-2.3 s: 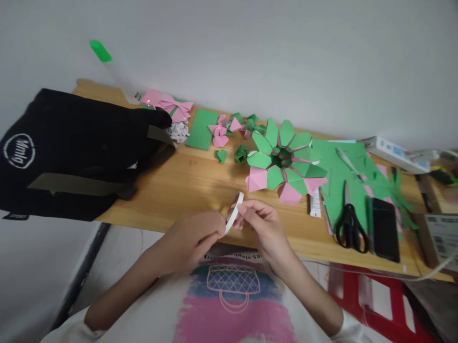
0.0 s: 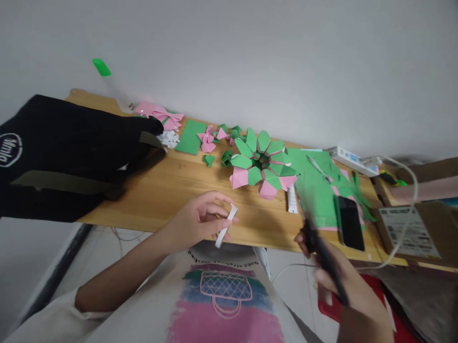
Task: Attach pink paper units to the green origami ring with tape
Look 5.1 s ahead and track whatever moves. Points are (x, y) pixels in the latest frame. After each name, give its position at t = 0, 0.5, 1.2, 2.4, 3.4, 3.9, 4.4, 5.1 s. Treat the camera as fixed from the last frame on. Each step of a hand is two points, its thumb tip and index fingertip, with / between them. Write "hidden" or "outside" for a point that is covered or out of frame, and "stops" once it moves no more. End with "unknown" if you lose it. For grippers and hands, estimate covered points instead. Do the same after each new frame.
white tape roll: (225, 226) (227, 225) (227, 216) (174, 175) (167, 172) stops
black-handled scissors: (316, 243) (279, 240) (276, 229) (337, 206) (320, 212) stops
small piece of tape: hidden hidden hidden hidden (241, 205) (250, 210) (253, 208) (254, 208)
left hand: (234, 225)/(230, 209) (232, 225)/(240, 210) (233, 218)/(235, 211) (181, 185)/(186, 178) (238, 208)/(242, 203) (244, 211)/(253, 200) (249, 209)/(255, 212) (249, 209)/(255, 209)
right hand: (306, 264)/(297, 244) (282, 264)/(296, 263) (293, 241)/(301, 252) (330, 214)/(335, 224) (253, 208)/(250, 203) (258, 210)/(255, 208) (258, 211)/(254, 211) (261, 214)/(258, 209)

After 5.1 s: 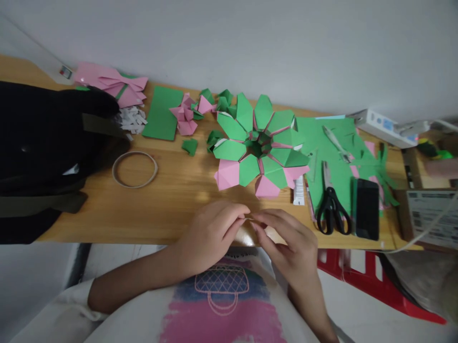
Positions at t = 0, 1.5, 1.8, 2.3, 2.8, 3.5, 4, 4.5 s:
green and pink origami ring: (259, 145) (263, 149) (263, 149) (263, 149) (262, 152) (266, 158) (263, 160) (263, 160)
small piece of tape: (248, 217) (320, 172) (320, 171) (324, 170) (323, 171) (292, 171) (313, 156) (319, 168)
left hand: (241, 218)/(249, 218) (263, 192)/(259, 189) (261, 192)/(261, 194) (260, 193)/(260, 191) (266, 199)/(263, 193) (266, 215)/(266, 202) (256, 207)/(247, 216) (271, 190)/(271, 199)
right hand: (257, 225)/(252, 220) (287, 200)/(323, 176) (289, 200)/(323, 178) (290, 200)/(327, 178) (281, 195)/(319, 177) (289, 201)/(298, 173) (285, 193)/(318, 155) (274, 210)/(328, 175)

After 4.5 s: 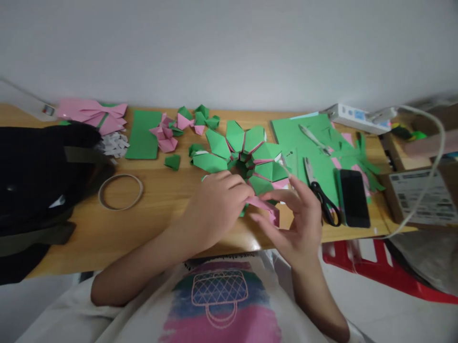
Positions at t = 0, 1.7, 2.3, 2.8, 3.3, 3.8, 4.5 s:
small piece of tape: (286, 169) hidden (322, 199) (317, 201) (316, 185) (302, 175) (294, 189)
left hand: (249, 195)/(252, 202) (257, 209)/(267, 203) (258, 214)/(268, 215) (258, 210)/(269, 210) (262, 198)/(262, 204) (257, 193)/(259, 199) (257, 198)/(256, 210)

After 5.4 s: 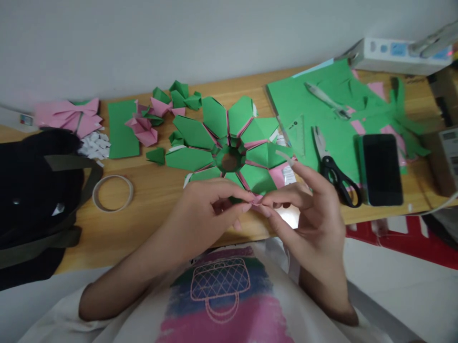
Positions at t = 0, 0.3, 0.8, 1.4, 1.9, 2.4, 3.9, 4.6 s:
small piece of tape: (283, 156) (281, 156) (278, 157) (279, 179) (283, 181) (286, 181) (284, 175) (284, 169)
left hand: (249, 203)/(257, 204) (256, 203)/(260, 205) (258, 206)/(260, 203) (248, 205)/(244, 203) (254, 195)/(256, 205) (264, 196)/(261, 211) (253, 200)/(265, 210) (254, 199)/(255, 216)
right hand: (264, 211)/(295, 164) (264, 206)/(291, 161) (260, 205)/(287, 160) (261, 217)/(283, 175) (261, 218)/(287, 180) (262, 222)/(294, 179) (262, 205)/(289, 177) (265, 200)/(289, 171)

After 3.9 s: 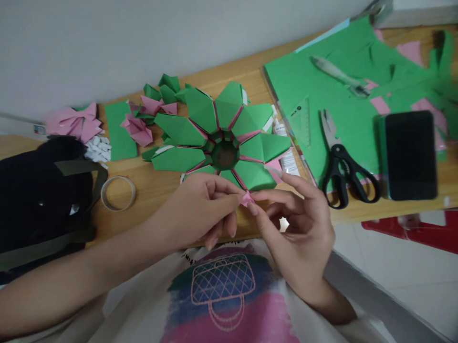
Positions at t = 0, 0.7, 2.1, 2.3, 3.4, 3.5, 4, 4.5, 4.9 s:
green and pink origami ring: (223, 150) (223, 151) (225, 148) (225, 147) (231, 147) stops
small piece of tape: (276, 172) (276, 166) hidden hidden hidden hidden hidden hidden (294, 158)
left hand: (245, 200)/(257, 211) (246, 199)/(245, 218) (251, 192)/(247, 214) (250, 189)/(242, 217) (259, 197)/(266, 204) (258, 196)/(264, 205) (259, 199)/(260, 204) (273, 196)/(272, 205) (267, 197)/(272, 204)
right hand: (254, 206)/(280, 176) (257, 200)/(281, 168) (257, 215)/(311, 183) (255, 213)/(302, 178) (264, 211)/(311, 173) (263, 212)/(313, 171) (259, 212)/(299, 164) (262, 211)/(305, 162) (262, 212)/(308, 159)

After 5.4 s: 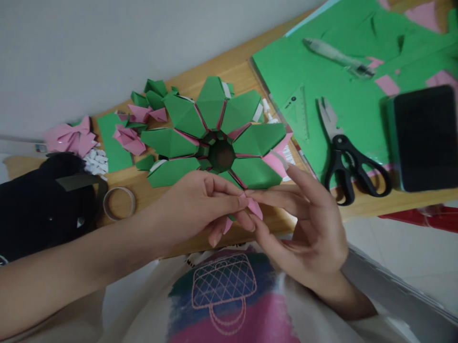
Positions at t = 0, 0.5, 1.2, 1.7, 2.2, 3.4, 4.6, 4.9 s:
green and pink origami ring: (217, 152) (217, 152) (216, 151) (213, 153) (213, 154) (210, 159) stops
small piece of tape: (281, 159) (278, 156) (278, 152) (285, 167) (293, 153) (258, 216) (236, 206) hidden
left hand: (255, 202)/(255, 218) (249, 202)/(250, 217) (246, 194)/(232, 232) (241, 195)/(246, 217) (236, 210)/(243, 205) (227, 228)/(234, 221) (221, 232)/(231, 224) (221, 232)/(228, 227)
right hand: (254, 218)/(290, 162) (258, 211)/(289, 161) (258, 210)/(288, 157) (270, 205)/(256, 184) (268, 209)/(308, 166) (272, 212)/(272, 220) (246, 203)/(248, 220) (240, 207)/(244, 217)

